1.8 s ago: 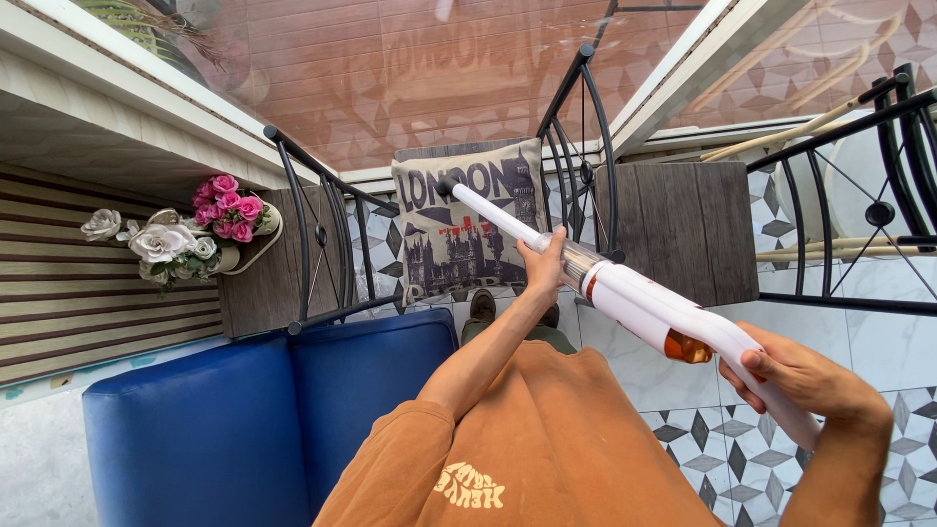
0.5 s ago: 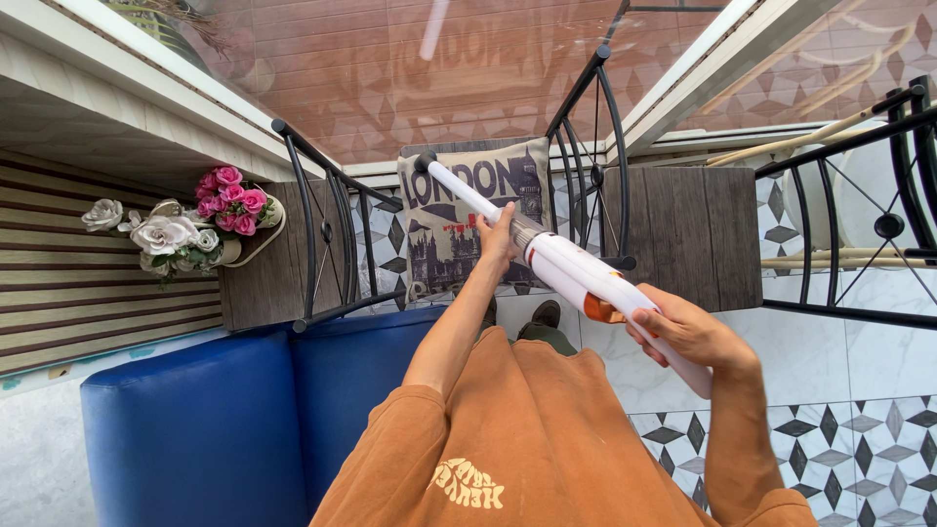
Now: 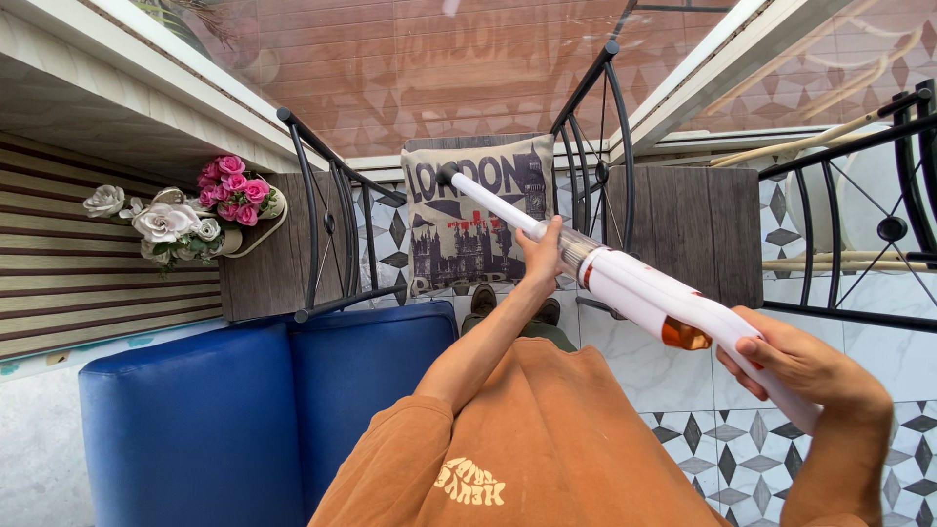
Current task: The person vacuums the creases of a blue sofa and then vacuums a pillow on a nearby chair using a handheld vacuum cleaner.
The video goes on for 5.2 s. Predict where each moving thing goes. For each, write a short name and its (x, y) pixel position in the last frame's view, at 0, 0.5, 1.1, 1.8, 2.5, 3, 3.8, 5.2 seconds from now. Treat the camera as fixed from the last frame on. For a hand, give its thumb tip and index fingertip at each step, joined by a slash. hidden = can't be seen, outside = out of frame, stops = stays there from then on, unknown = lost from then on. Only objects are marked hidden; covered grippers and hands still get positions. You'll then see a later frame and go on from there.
white handheld vacuum cleaner: (606, 274) (592, 272) (553, 252) (512, 245) (566, 265) (528, 258) (518, 255) (533, 266)
left hand: (557, 220)/(519, 228) (544, 221)/(511, 226) (511, 205)/(490, 212) (473, 198)/(480, 207) (508, 220)/(507, 227) (476, 214)/(498, 221) (468, 215)/(487, 223) (477, 222)/(502, 229)
right hand: (736, 336)/(713, 340) (709, 329)/(681, 330) (637, 303)/(631, 316) (563, 293)/(549, 279) (656, 328)/(651, 320) (588, 322)/(578, 297) (576, 318)/(564, 281) (597, 339)/(586, 317)

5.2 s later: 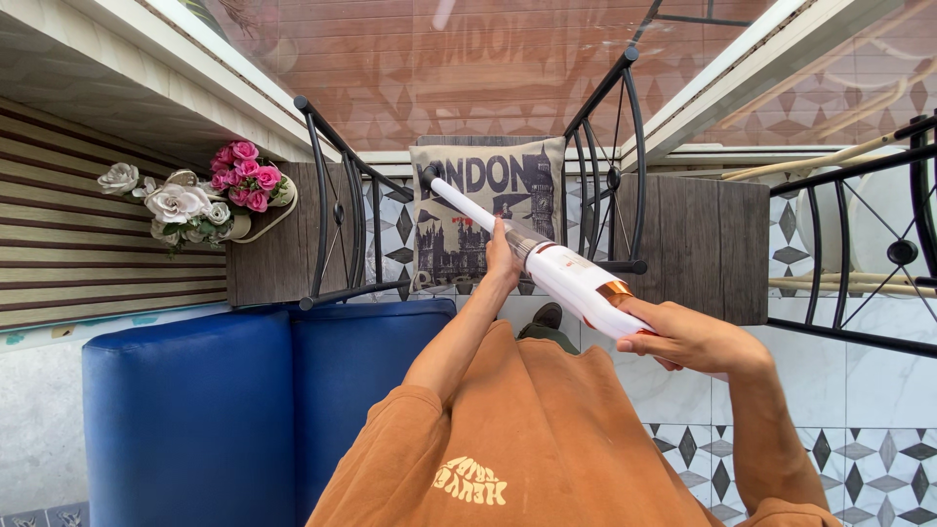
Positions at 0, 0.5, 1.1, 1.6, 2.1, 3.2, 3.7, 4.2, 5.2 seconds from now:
white handheld vacuum cleaner: (550, 265) (584, 273) (632, 290) (583, 270) (609, 284) (590, 289) (623, 305) (657, 330) (601, 297)
left hand: (495, 218)/(519, 227) (523, 222)/(534, 235) (570, 230)/(566, 248) (532, 218)/(532, 236) (554, 224)/(547, 241) (547, 225)/(541, 239) (576, 238)/(568, 254) (606, 259)/(593, 273) (565, 231)/(555, 242)
right hand: (615, 340)/(603, 318) (670, 355)/(658, 332) (753, 378)/(736, 376) (666, 344)/(656, 340) (716, 363)/(701, 369) (669, 373)/(655, 376) (735, 400)/(706, 404) (777, 430)/(753, 433) (678, 388)/(658, 392)

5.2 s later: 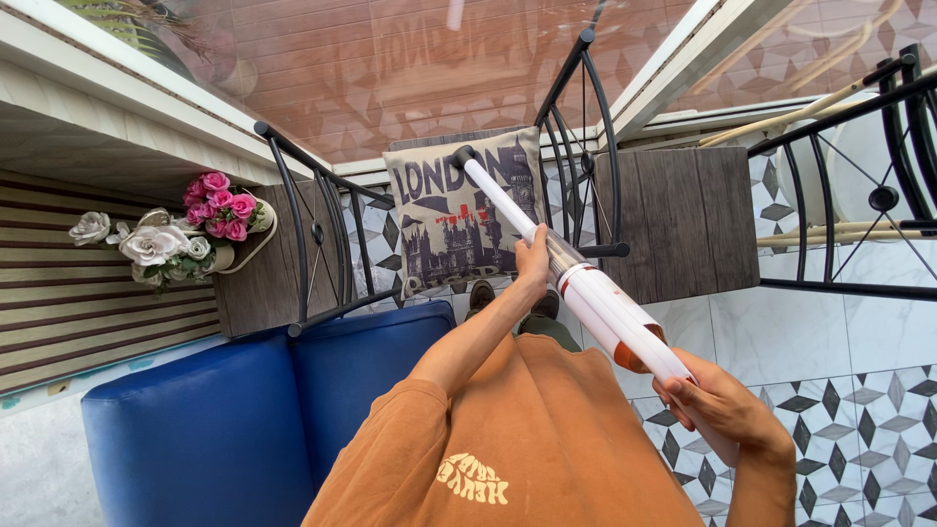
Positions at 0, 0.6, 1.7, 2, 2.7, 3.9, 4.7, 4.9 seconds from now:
white handheld vacuum cleaner: (584, 288) (619, 321) (571, 288) (584, 280) (674, 316) (621, 305) (494, 283) (450, 299)
left hand: (542, 226)/(535, 237) (577, 252)/(562, 263) (542, 228)/(533, 238) (551, 216)/(542, 229) (658, 274)/(587, 243) (617, 261)/(561, 234) (384, 272)/(440, 306) (436, 382)/(400, 371)
right hand: (667, 373)/(650, 378) (740, 422)/(709, 416) (642, 381)/(624, 383) (665, 364)/(655, 379) (829, 417)/(790, 417) (729, 400)/(690, 393) (495, 390)/(465, 320) (426, 450)/(407, 352)

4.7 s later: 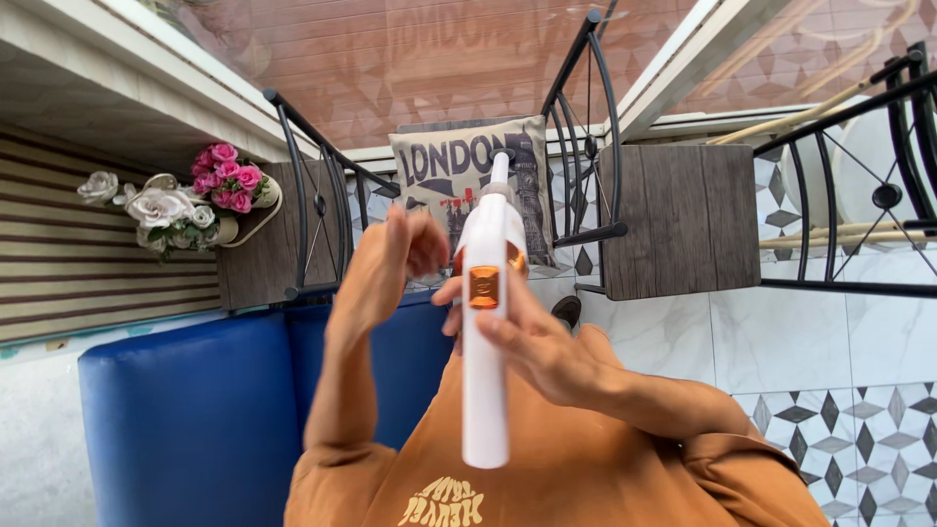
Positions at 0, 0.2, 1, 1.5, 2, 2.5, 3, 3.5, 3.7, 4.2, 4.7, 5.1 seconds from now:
white handheld vacuum cleaner: (492, 227) (450, 248) (387, 272) (376, 271) (359, 284) (373, 264) (398, 240) (383, 255) (370, 266) (345, 295) (366, 278) (384, 261)
left hand: (388, 214)/(439, 261) (431, 321)/(397, 316) (304, 340)/(325, 346) (313, 358)/(325, 335) (300, 377)/(313, 358) (319, 350)/(334, 330) (351, 307)/(364, 297) (332, 333)/(345, 321) (315, 352)/(329, 332) (272, 395)/(298, 367) (305, 361)/(325, 341) (331, 332)/(349, 321)
right hand: (486, 321)/(462, 266) (417, 382)/(405, 299) (447, 213)/(445, 239) (410, 225)/(395, 247) (385, 253)/(390, 257) (400, 236)/(400, 240) (422, 213)/(467, 211) (406, 226)/(445, 217) (395, 236)/(440, 234) (366, 269)/(420, 258) (391, 253)/(439, 246) (407, 232)/(445, 222)

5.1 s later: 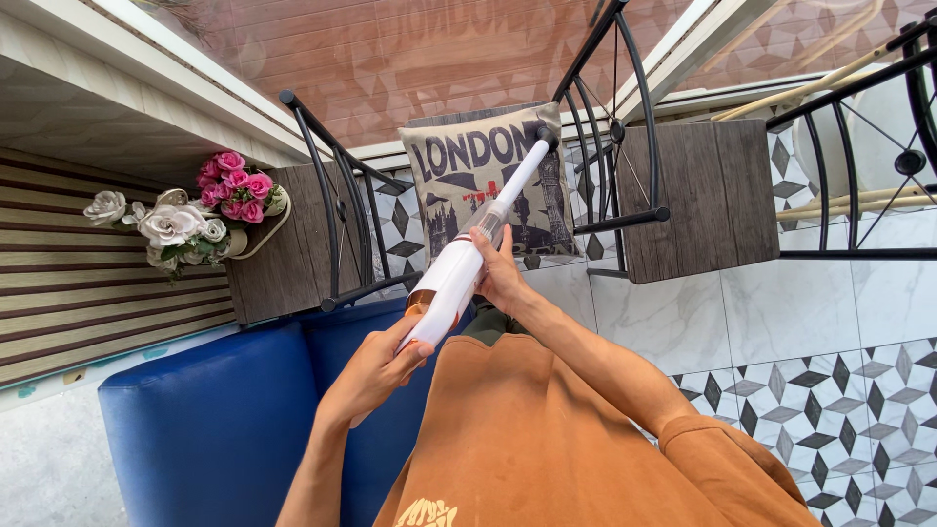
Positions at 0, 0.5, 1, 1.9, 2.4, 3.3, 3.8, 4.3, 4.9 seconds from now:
white handheld vacuum cleaner: (460, 262) (451, 277) (424, 302) (435, 290) (448, 280) (417, 326) (422, 323) (441, 302) (435, 320)
left hand: (433, 342)/(440, 329) (420, 363)/(428, 339) (377, 403)/(389, 377) (393, 370)/(405, 346) (413, 355)/(425, 329) (361, 432)/(377, 408) (380, 419)/(396, 405) (416, 389)/(424, 381) (404, 414)/(415, 398)
right hand: (475, 230)/(500, 217) (466, 243)/(492, 225) (444, 272)/(484, 257) (455, 261)/(495, 253) (466, 250)/(506, 241) (428, 300)/(478, 276) (434, 295)/(477, 268) (452, 272)/(492, 247) (444, 286)/(489, 261)

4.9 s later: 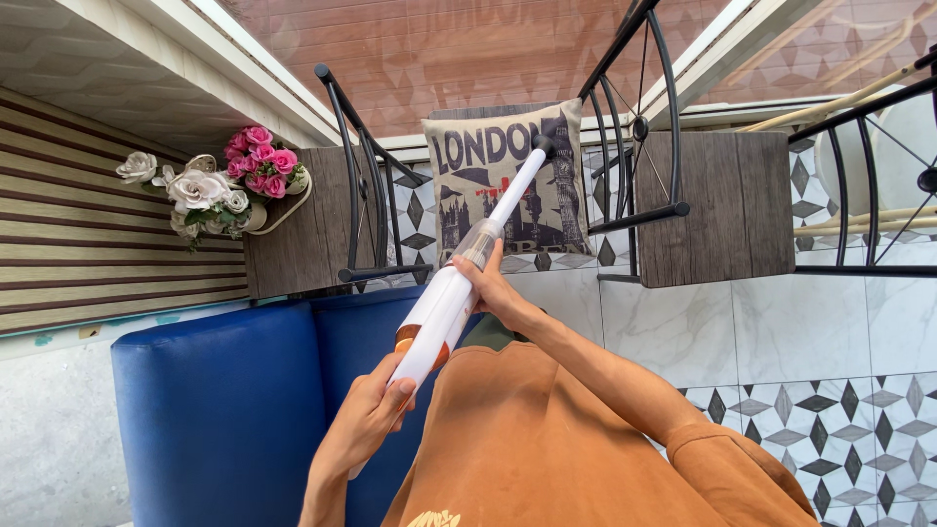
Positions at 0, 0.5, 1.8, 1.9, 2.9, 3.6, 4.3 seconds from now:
white handheld vacuum cleaner: (449, 290) (429, 320) (445, 278) (437, 284) (382, 333) (417, 282) (415, 303)
left hand: (415, 372)/(425, 363) (381, 422)/(398, 408) (402, 334)/(424, 345) (390, 341)/(414, 354) (302, 417)/(339, 431) (366, 339)/(395, 349) (353, 371)/(382, 404)
right hand: (460, 258)/(504, 241) (437, 290)/(488, 264) (452, 247)/(495, 220) (444, 252)/(492, 225) (383, 307)/(441, 276) (424, 250)/(472, 224) (415, 270)/(467, 240)

